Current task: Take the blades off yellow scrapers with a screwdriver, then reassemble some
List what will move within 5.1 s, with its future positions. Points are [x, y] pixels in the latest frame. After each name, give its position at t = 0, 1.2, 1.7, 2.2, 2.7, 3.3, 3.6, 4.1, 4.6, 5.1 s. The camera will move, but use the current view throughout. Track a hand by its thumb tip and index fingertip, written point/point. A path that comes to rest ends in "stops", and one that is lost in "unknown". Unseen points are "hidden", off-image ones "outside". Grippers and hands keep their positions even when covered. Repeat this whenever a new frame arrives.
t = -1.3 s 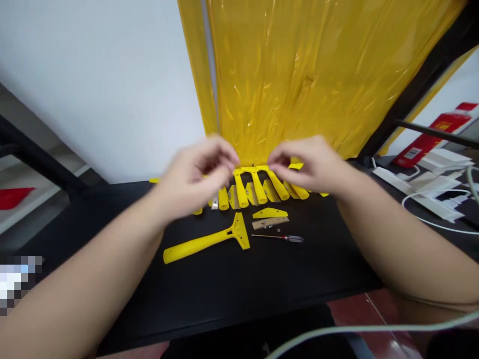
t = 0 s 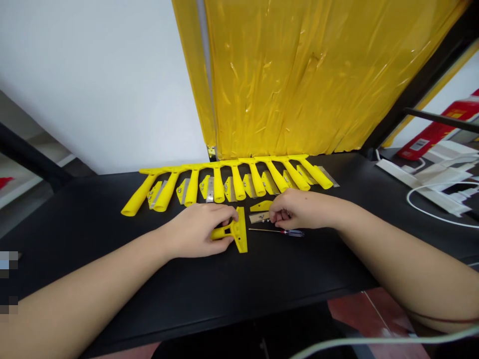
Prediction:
right hand: [282, 224]/[277, 228] [277, 221]/[272, 219] [276, 221]/[272, 218] [278, 221]/[273, 222] [290, 217]/[284, 212] [291, 217]/[286, 215] [291, 217]/[281, 215] [290, 209]/[288, 214] [285, 210]/[286, 215] [297, 206]/[292, 211]

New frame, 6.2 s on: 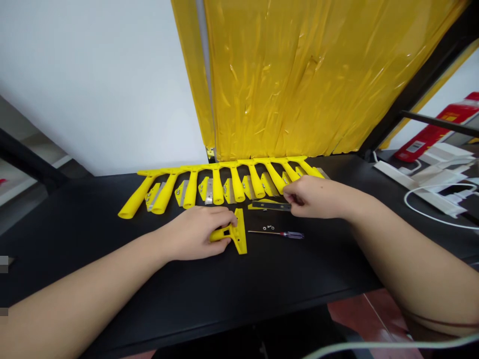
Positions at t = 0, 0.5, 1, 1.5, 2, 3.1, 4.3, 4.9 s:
yellow scraper handle: [216, 235] [215, 236] [215, 235] [225, 227] [230, 225] [226, 220] stops
metal scraper blade: [272, 206] [262, 207] [258, 200] [269, 213] [260, 220] [254, 213] [252, 217] [251, 217]
yellow blade clamp plate: [264, 202] [264, 202] [264, 202] [264, 202] [264, 202] [264, 202] [274, 198] [261, 206]
left hand: [226, 239]/[234, 230] [225, 239]/[234, 230] [225, 236]/[234, 226] [233, 229]/[243, 217] [233, 231]/[253, 223] [224, 225]/[250, 216] [231, 226]/[247, 215] [236, 223]/[243, 210]
right hand: [297, 207]/[297, 209] [286, 202]/[282, 199] [269, 198]/[271, 194] [259, 202]/[260, 194] [250, 209]/[257, 198] [265, 196]/[267, 199] [275, 198]/[271, 193] [263, 199]/[260, 192]

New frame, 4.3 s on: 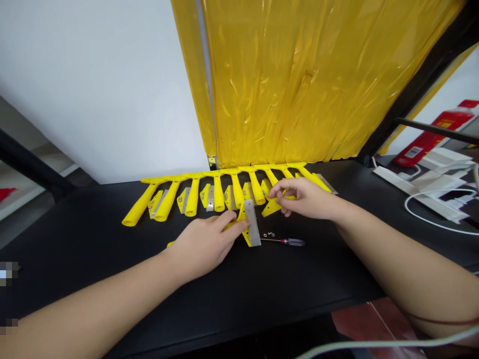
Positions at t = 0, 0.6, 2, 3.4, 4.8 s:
metal scraper blade: [253, 223] [252, 224] [259, 226] [256, 223] [263, 232]
yellow blade clamp plate: [274, 205] [262, 214] [252, 225] [249, 223] [255, 230]
small metal nut: [273, 234] [273, 234] [273, 234] [271, 233] [254, 217]
left hand: [233, 233]/[248, 222] [237, 230]/[244, 217] [241, 235]/[245, 229] [237, 232]/[248, 227] [235, 239]/[252, 231]
right hand: [276, 204]/[271, 200] [263, 206]/[260, 199] [254, 223]/[260, 206] [277, 236]/[276, 238] [255, 216]/[263, 207]

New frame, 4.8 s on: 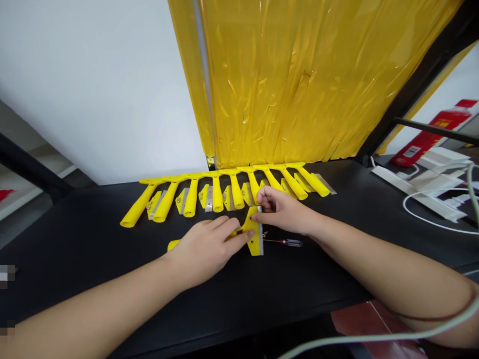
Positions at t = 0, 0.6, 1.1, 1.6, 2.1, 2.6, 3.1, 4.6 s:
yellow scraper handle: [231, 233] [225, 229] [225, 228] [225, 229] [226, 225] [227, 229] [223, 208] [213, 240]
metal scraper blade: [261, 232] [254, 225] [255, 225] [256, 225] [255, 221] [258, 224] [245, 200] [241, 195]
yellow blade clamp plate: [253, 231] [247, 226] [247, 224] [247, 223] [247, 221] [250, 222] [237, 203] hidden
small metal nut: [252, 217] [244, 213] [244, 212] [245, 211] [244, 209] hidden hidden hidden
small metal nut: [264, 235] [262, 234] [253, 231] [248, 233] [248, 231] hidden hidden hidden
left hand: [234, 240]/[251, 232] [235, 233]/[244, 229] [236, 234]/[242, 230] [234, 233]/[244, 229] [234, 231]/[244, 226] [226, 235]/[249, 232] [224, 220]/[234, 222] [232, 211]/[224, 208]
right hand: [253, 217]/[261, 207] [263, 237]/[260, 240] [254, 233]/[253, 233] [247, 235]/[255, 222] [251, 218]/[254, 205] [250, 221]/[258, 209] [255, 214]/[255, 217] [250, 215]/[260, 204]

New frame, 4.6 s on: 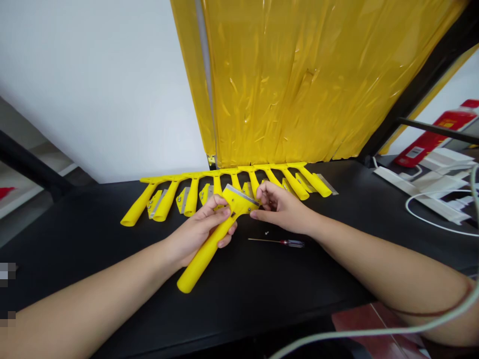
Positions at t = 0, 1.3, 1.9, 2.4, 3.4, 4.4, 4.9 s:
yellow scraper handle: [213, 240] [208, 230] stops
metal scraper blade: [242, 194] [228, 183] [224, 181] [222, 180] [224, 181] [224, 180] [229, 185]
small screwdriver: [284, 242] [269, 208] [266, 193] [265, 193] [266, 194] [264, 199] [269, 212]
small silver screw: [249, 210] [236, 195] [230, 192] [229, 191] [231, 192] [231, 191] [235, 196]
left hand: [233, 211]/[225, 208] [223, 201]/[213, 199] [223, 202]/[211, 202] [222, 201]/[209, 201] [221, 202]/[211, 201] [221, 203]/[210, 202] [223, 200]/[214, 200]
right hand: [252, 215]/[261, 204] [270, 214]/[276, 215] [266, 199]/[270, 195] [266, 196]/[272, 199] [267, 194]/[273, 200] [262, 194]/[275, 208] [270, 213]/[271, 216]

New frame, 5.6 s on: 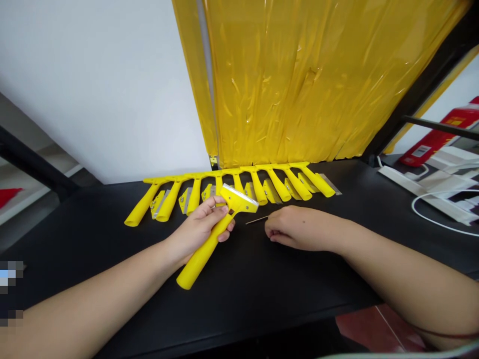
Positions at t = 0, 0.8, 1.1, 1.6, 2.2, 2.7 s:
yellow scraper handle: [211, 239] [219, 265] [218, 267] [214, 259] stops
metal scraper blade: [241, 194] [269, 235] [269, 237] [262, 232] stops
small screwdriver: [265, 217] hidden hidden [277, 215] [273, 200] [267, 210]
small silver screw: [269, 235] [252, 228] stops
small silver screw: [247, 207] [266, 245] [265, 247] [261, 248] stops
left hand: [232, 207]/[226, 208] [251, 233]/[247, 235] stops
right hand: [275, 238]/[276, 246] [252, 230]/[252, 230] [252, 232]/[258, 223] [285, 215]/[281, 216] [280, 202]/[279, 182] [274, 217]/[281, 202]

